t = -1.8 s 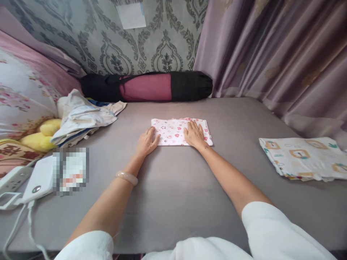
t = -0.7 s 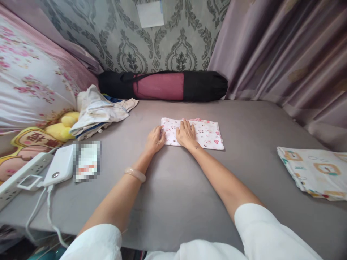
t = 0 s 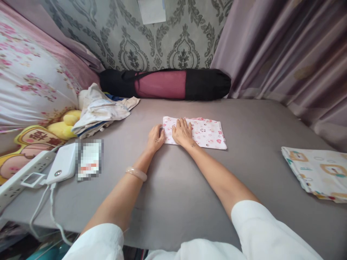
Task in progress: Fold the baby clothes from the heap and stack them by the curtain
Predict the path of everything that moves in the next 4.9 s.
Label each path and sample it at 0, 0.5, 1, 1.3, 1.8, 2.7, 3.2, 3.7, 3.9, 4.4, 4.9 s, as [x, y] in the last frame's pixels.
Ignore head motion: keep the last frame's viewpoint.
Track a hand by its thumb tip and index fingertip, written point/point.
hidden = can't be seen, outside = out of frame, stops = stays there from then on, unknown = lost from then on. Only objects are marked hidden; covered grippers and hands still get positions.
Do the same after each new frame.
left hand: [163, 131]/[164, 126] [159, 130]/[161, 125] [156, 131]/[160, 124] [155, 130]/[159, 124] [155, 130]/[158, 125] [172, 135]/[172, 128] [173, 137]/[174, 129] [173, 138]/[174, 129] [173, 137]/[174, 129] [174, 127]/[175, 123] [173, 122]/[175, 121]
right hand: [174, 126]/[178, 120] [172, 127]/[176, 120] [167, 125]/[169, 119] [163, 124]/[165, 118] [162, 127]/[163, 120] [177, 129]/[181, 122] [191, 128]/[194, 121] [194, 129]/[197, 122] [201, 130]/[205, 123] [210, 126]/[207, 126] [215, 123]/[213, 121]

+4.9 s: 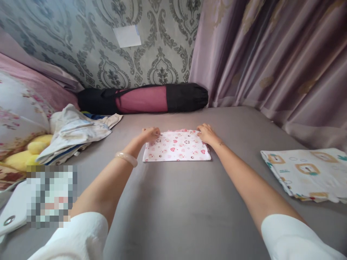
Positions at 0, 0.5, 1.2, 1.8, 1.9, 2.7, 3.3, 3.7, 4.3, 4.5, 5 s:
pink patterned baby garment: [177, 146] [176, 145] [178, 134] [187, 168] [186, 169] [183, 168] stops
left hand: [157, 136]/[160, 135] [156, 137]/[159, 136] [151, 124]/[152, 123] [149, 169]/[158, 167] [148, 173]/[158, 170] [171, 168]/[173, 160] [182, 162]/[180, 153] [182, 156]/[180, 147] [178, 156]/[175, 148] [178, 156]/[175, 148] [170, 156]/[164, 148]
right hand: [198, 133]/[196, 131] [198, 134]/[198, 132] [209, 122]/[208, 120] [223, 169]/[215, 166] [223, 172]/[215, 170] [202, 169]/[194, 160] [185, 164]/[183, 152] [185, 158]/[183, 148] [187, 156]/[188, 146] [188, 156]/[188, 147] [193, 157]/[194, 147]

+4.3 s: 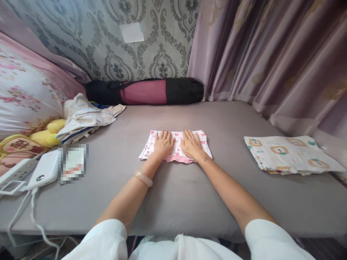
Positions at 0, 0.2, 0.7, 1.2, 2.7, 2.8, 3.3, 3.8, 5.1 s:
left hand: [174, 139]/[172, 133] [174, 139]/[172, 133] [167, 139]/[163, 133] [162, 138]/[158, 134] [150, 145]/[150, 139] [150, 145]/[150, 139] [148, 145]/[149, 139] [147, 144]/[148, 138] [141, 145]/[145, 138]
right hand: [182, 139]/[183, 132] [182, 139]/[183, 133] [187, 140]/[188, 133] [189, 140]/[192, 134] [181, 140]/[185, 133] [180, 141]/[184, 134] [169, 141]/[174, 134] [165, 140]/[170, 134] [151, 140]/[156, 133]

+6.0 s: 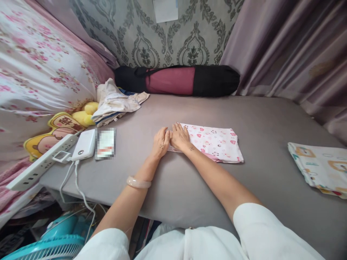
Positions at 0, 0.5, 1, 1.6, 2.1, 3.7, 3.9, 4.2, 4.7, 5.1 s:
pink patterned baby garment: [206, 143] [206, 143] [206, 143] [206, 143] [207, 144] outside outside outside outside outside
left hand: [168, 132]/[169, 128] [180, 143]/[181, 134] [180, 143]/[180, 134] [179, 143]/[180, 135] [176, 138]/[172, 133] [337, 148]/[320, 147] outside/[334, 153] outside/[333, 164] [333, 170]/[313, 170] [333, 178]/[313, 178]
right hand: [171, 131]/[173, 124] [190, 135]/[192, 128] [204, 136]/[206, 129] [219, 138]/[222, 131] [238, 137]/[233, 138] unknown

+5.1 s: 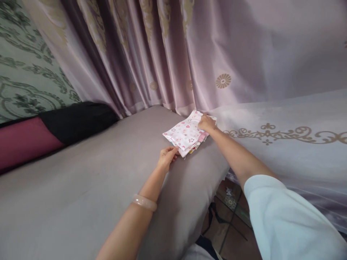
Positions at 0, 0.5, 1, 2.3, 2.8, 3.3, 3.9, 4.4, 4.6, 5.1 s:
pink patterned baby garment: [188, 132] [167, 147] stops
left hand: [181, 145]/[179, 151] [179, 149]/[177, 152] [179, 151]/[176, 153] [130, 169]/[130, 169] [39, 222]/[44, 223] outside outside unknown
right hand: [201, 125]/[203, 115] [196, 121]/[196, 117] [194, 120]/[197, 120] [174, 142]/[174, 133] unknown

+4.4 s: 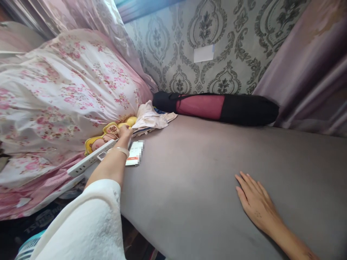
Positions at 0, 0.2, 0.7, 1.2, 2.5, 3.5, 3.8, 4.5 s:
white baby top with blue trim: [149, 118] [150, 117] [151, 116] [162, 118] [222, 157] [216, 171] [220, 171] [226, 165]
right hand: [239, 189]/[235, 177] [239, 189]/[235, 177] [239, 188]/[236, 176] [240, 188]/[236, 176] [254, 150]/[251, 151] [244, 171]/[239, 163] [249, 167]/[244, 167] [260, 160]/[255, 159]

